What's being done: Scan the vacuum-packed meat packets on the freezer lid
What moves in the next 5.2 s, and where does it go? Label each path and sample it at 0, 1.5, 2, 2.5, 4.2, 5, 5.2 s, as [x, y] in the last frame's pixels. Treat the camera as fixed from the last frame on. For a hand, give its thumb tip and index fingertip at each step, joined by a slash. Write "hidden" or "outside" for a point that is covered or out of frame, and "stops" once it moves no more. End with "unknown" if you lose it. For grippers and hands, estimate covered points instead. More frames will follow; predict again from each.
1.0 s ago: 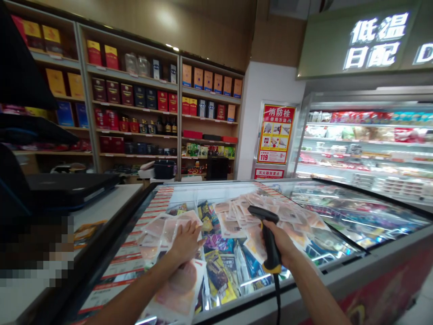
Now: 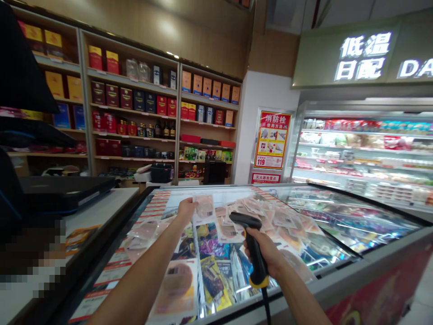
black and yellow barcode scanner: [253, 246] [261, 244] [233, 251] [254, 241] [274, 246] [257, 247] [257, 246]
vacuum-packed sliced meat packet: [204, 208] [217, 214] stops
vacuum-packed sliced meat packet: hidden [166, 234] [174, 228] [181, 223] [228, 236] stops
vacuum-packed round meat packet: [176, 287] [176, 287] [176, 287] [176, 287] [176, 287] [171, 289] [164, 274]
left hand: [200, 200]/[198, 199] [204, 212]/[201, 208] unknown
right hand: [248, 228]/[245, 237] [256, 228]/[254, 235] [228, 233]/[227, 244] [250, 227]/[248, 233] [269, 230]/[268, 236] [250, 230]/[250, 238] [250, 230]/[251, 237]

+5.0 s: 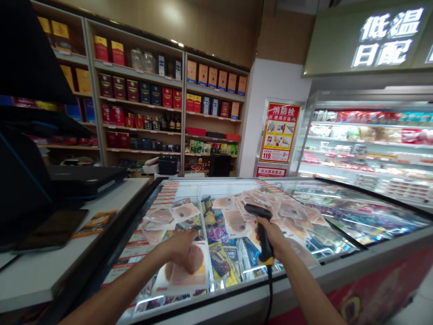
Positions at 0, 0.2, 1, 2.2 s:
black and yellow barcode scanner: [263, 233] [263, 233] [260, 229] [283, 230]
vacuum-packed round meat packet: [185, 265] [178, 252] [217, 196] hidden
left hand: [187, 271]/[198, 241] [182, 257]/[189, 237] [213, 191]/[212, 191] unknown
right hand: [257, 218]/[257, 225] [257, 218]/[257, 224] [257, 214]/[254, 222] [279, 216]/[276, 222]

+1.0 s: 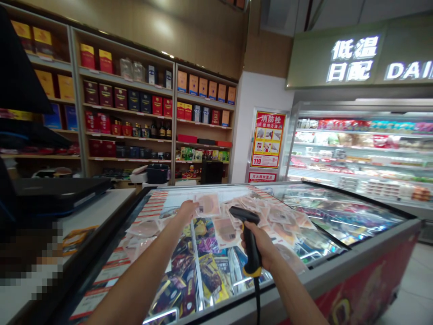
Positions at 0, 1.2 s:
black and yellow barcode scanner: [249, 238] [272, 237]
right hand: [246, 222]/[243, 231] [267, 223]/[265, 229]

